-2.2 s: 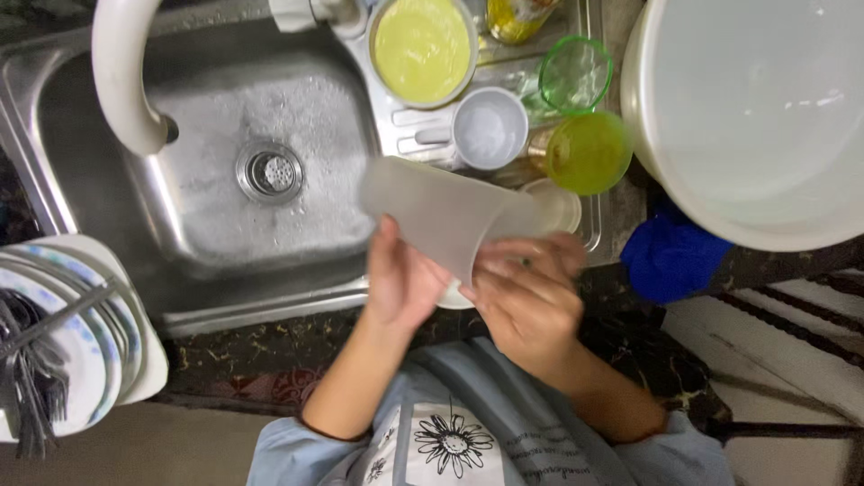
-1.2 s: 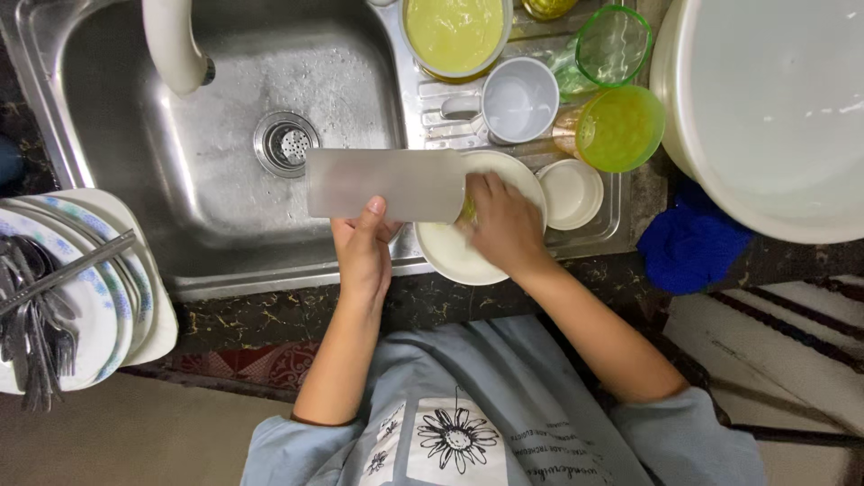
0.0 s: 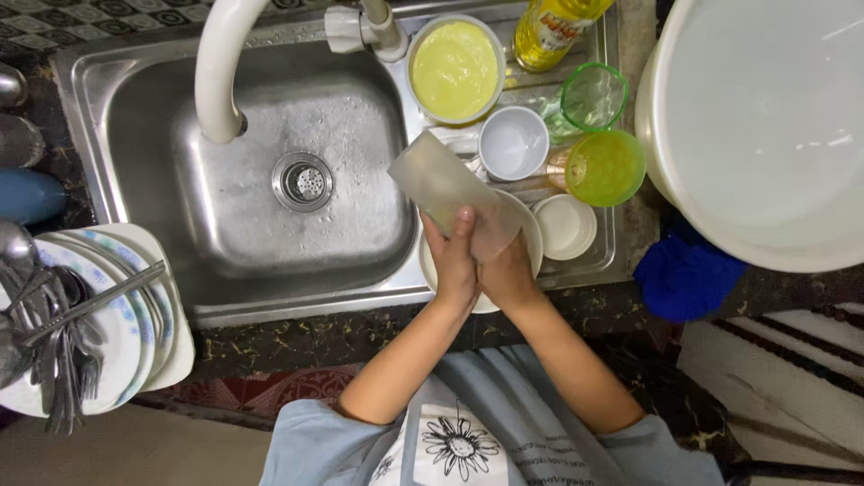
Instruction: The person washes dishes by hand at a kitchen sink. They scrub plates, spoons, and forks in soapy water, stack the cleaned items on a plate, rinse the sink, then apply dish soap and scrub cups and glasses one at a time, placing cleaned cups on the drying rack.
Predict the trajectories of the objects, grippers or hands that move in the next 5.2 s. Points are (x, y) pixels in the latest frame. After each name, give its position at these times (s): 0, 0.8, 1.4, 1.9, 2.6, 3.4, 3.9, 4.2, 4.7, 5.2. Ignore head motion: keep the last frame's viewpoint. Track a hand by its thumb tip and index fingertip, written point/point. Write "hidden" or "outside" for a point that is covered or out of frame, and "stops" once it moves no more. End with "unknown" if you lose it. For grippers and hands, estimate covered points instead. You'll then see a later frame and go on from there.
frosted translucent tumbler: (452, 196) (462, 220) (442, 227) (416, 214) (477, 266) (396, 205) (438, 172) (481, 188) (467, 201) (511, 307)
yellow-green scrub sponge: (439, 189) (447, 192) (493, 286) (483, 224) (490, 210) (476, 248) (467, 247) (487, 216) (506, 284) (512, 239)
left hand: (465, 211)/(437, 180) (493, 241)/(456, 203) (488, 239)/(453, 193) (417, 240)/(406, 194) (462, 264)/(480, 222) (380, 208)/(381, 168) (447, 212)/(450, 180) (512, 239)/(471, 186) (495, 246)/(468, 197) (503, 283)/(481, 267)
right hand: (462, 236)/(461, 207) (445, 230)/(445, 203) (514, 238)/(474, 209) (476, 241)/(489, 203) (440, 229)/(472, 168) (492, 265)/(471, 231) (469, 239)/(469, 212) (453, 226)/(452, 194) (520, 271)/(497, 228) (489, 241)/(474, 214)

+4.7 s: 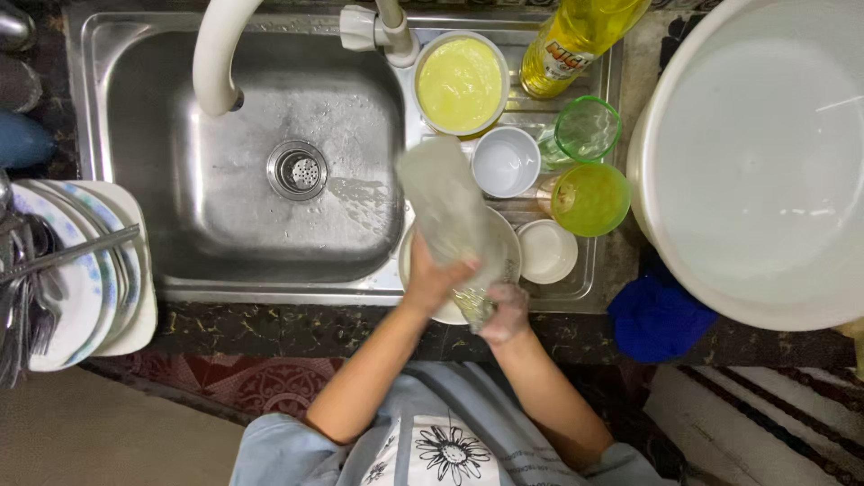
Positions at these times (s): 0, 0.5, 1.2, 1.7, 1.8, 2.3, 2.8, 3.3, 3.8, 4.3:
frosted translucent tumbler: (448, 209) (476, 317) (357, 271) (224, 225) (217, 224) (217, 207) (201, 186) stops
yellow-green scrub sponge: (478, 297) (489, 253) (402, 216) (247, 231) (237, 220) (226, 193) (266, 213) (445, 244) (480, 175) (466, 195)
white mug with pink picture: (506, 162) (506, 162) (506, 162) (506, 162) (506, 162) (506, 162) (506, 162) (506, 162) (497, 167) (407, 185)
left hand: (470, 256)/(451, 206) (474, 293)/(453, 275) (380, 321)/(367, 218) (205, 224)/(246, 211) (200, 223)/(230, 206) (214, 212)/(237, 194) (278, 209)/(303, 201) (376, 191)/(402, 176) (462, 174)/(456, 160) (376, 185)/(377, 187)
right hand: (493, 286)/(476, 241) (465, 252)/(456, 224) (390, 218)/(397, 222) (233, 233)/(239, 215) (219, 223)/(235, 207) (201, 198)/(222, 184) (282, 228)/(276, 196) (442, 275)/(434, 226) (492, 202)/(481, 157) (462, 204)/(478, 188)

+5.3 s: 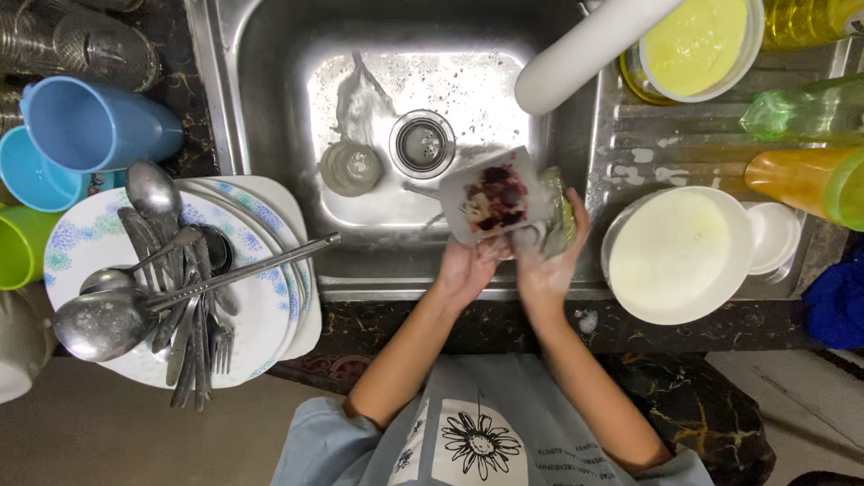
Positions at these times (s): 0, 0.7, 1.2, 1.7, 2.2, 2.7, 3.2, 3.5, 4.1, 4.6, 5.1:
yellow-green scrub sponge: (553, 216) (673, 243) (669, 252) (800, 264) (721, 243) (649, 270) (658, 272) (655, 259) (710, 283) (702, 236) (697, 237)
white mug with pink picture: (491, 197) (551, 232) (597, 256) (657, 274) (637, 292) (626, 235) (692, 209) (678, 201) (685, 204) (641, 239) (652, 264)
left hand: (480, 219)/(495, 223) (554, 259)/(532, 206) (579, 252)/(585, 223) (687, 296)/(676, 228) (650, 253)/(661, 233) (600, 216)/(617, 173) (704, 220)/(692, 139) (688, 216)/(679, 161) (716, 231)/(687, 165) (675, 235)/(651, 187) (673, 246)/(651, 207)
right hand: (522, 236)/(569, 200) (614, 234)/(640, 234) (614, 293)/(669, 223) (756, 341)/(781, 218) (716, 236)/(726, 217) (657, 260)/(669, 220) (663, 270)/(684, 231) (641, 239)/(669, 192) (747, 275)/(710, 208) (690, 215)/(715, 180) (674, 264)/(691, 213)

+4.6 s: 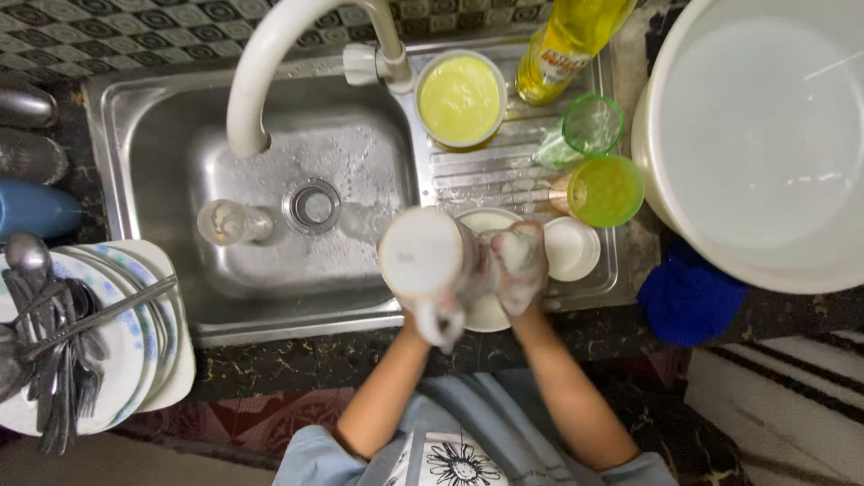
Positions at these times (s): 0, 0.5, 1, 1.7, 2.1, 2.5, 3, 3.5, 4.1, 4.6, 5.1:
yellow-green scrub sponge: (510, 257) (481, 255) (469, 275) (400, 314) (326, 246) (318, 244) (309, 243) (422, 243) (606, 195) (615, 200) (624, 297)
white mug with pink picture: (432, 263) (435, 283) (440, 309) (353, 293) (303, 271) (305, 271) (284, 260) stops
light green plastic cup: (605, 190) (605, 190) (605, 190) (605, 190) (605, 190) (605, 190) (605, 190) (605, 190) (640, 170) (633, 176) (573, 229)
left hand: (435, 254)/(441, 220) (430, 263)/(430, 235) (402, 256)/(432, 244) (324, 313)/(330, 254) (259, 281)/(278, 265) (254, 292)/(287, 282) (270, 294)/(306, 294) (341, 234)/(389, 204) (605, 227)/(592, 158) (627, 204)/(598, 160) (539, 240)/(559, 191)
right hand: (492, 240)/(510, 208) (467, 281)/(472, 236) (436, 274)/(442, 220) (355, 286)/(344, 249) (310, 268)/(323, 235) (298, 260)/(316, 227) (285, 266)/(315, 256) (441, 265)/(418, 236) (613, 230)/(623, 185) (621, 201)/(623, 181) (608, 322)/(629, 292)

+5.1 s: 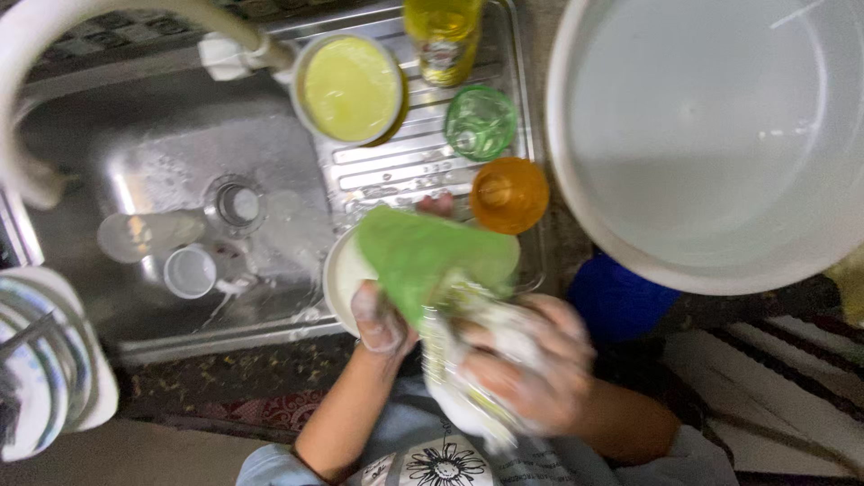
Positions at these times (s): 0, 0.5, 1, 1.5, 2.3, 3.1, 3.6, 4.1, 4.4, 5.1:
yellow-green scrub sponge: (466, 351) (411, 301) (414, 316) (376, 283) (409, 270) (405, 297) (372, 288) (395, 250) (410, 266) (388, 290)
light green plastic cup: (432, 261) (399, 239) (372, 267) (297, 233) (389, 250) (355, 257) (390, 276) (348, 284) (325, 266) (384, 240)
left hand: (377, 285)/(428, 208) (389, 276)/(395, 239) (364, 304)/(358, 244) (256, 257)/(309, 217) (380, 272)/(365, 221) (367, 304)/(322, 228) (404, 336)/(383, 264) (324, 314)/(309, 220) (260, 251)/(267, 219) (351, 247)/(369, 213)
right hand: (449, 378)/(466, 349) (387, 276)/(391, 245) (395, 312)/(400, 282) (396, 290)/(368, 260) (368, 259)/(371, 231) (418, 253)/(386, 235) (333, 314)/(342, 256) (369, 265)/(400, 208) (410, 274)/(394, 226) (344, 264)/(358, 230)

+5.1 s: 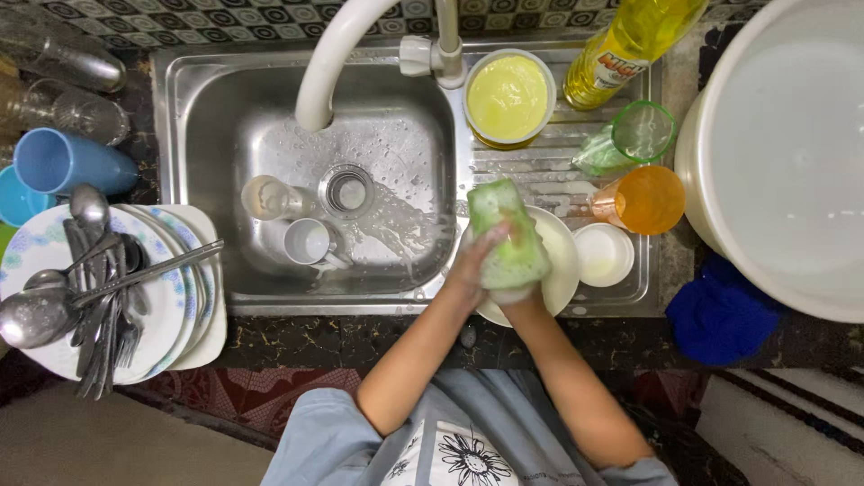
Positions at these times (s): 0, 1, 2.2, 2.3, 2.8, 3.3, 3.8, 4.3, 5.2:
yellow-green scrub sponge: (513, 277) (549, 235) (523, 271) (513, 275) (519, 276) (550, 299) (556, 294) (544, 275) (341, 238)
light green plastic cup: (506, 235) (531, 300) (487, 264) (466, 245) (501, 211) (528, 254) (516, 271) (516, 293) (331, 256)
left hand: (503, 227)/(508, 206) (554, 308)/(522, 258) (509, 299)/(484, 227) (467, 268)/(450, 202) (499, 232)/(483, 196) (533, 289)/(513, 221) (547, 281)/(504, 235) (549, 321)/(524, 261) (295, 255)/(342, 247)
right hand: (477, 247)/(495, 219) (549, 235)/(550, 190) (494, 279)/(495, 238) (491, 290)/(495, 238) (513, 245)/(501, 225) (535, 253)/(508, 238) (553, 239)/(526, 227) (518, 289)/(520, 252) (325, 241)/(331, 219)

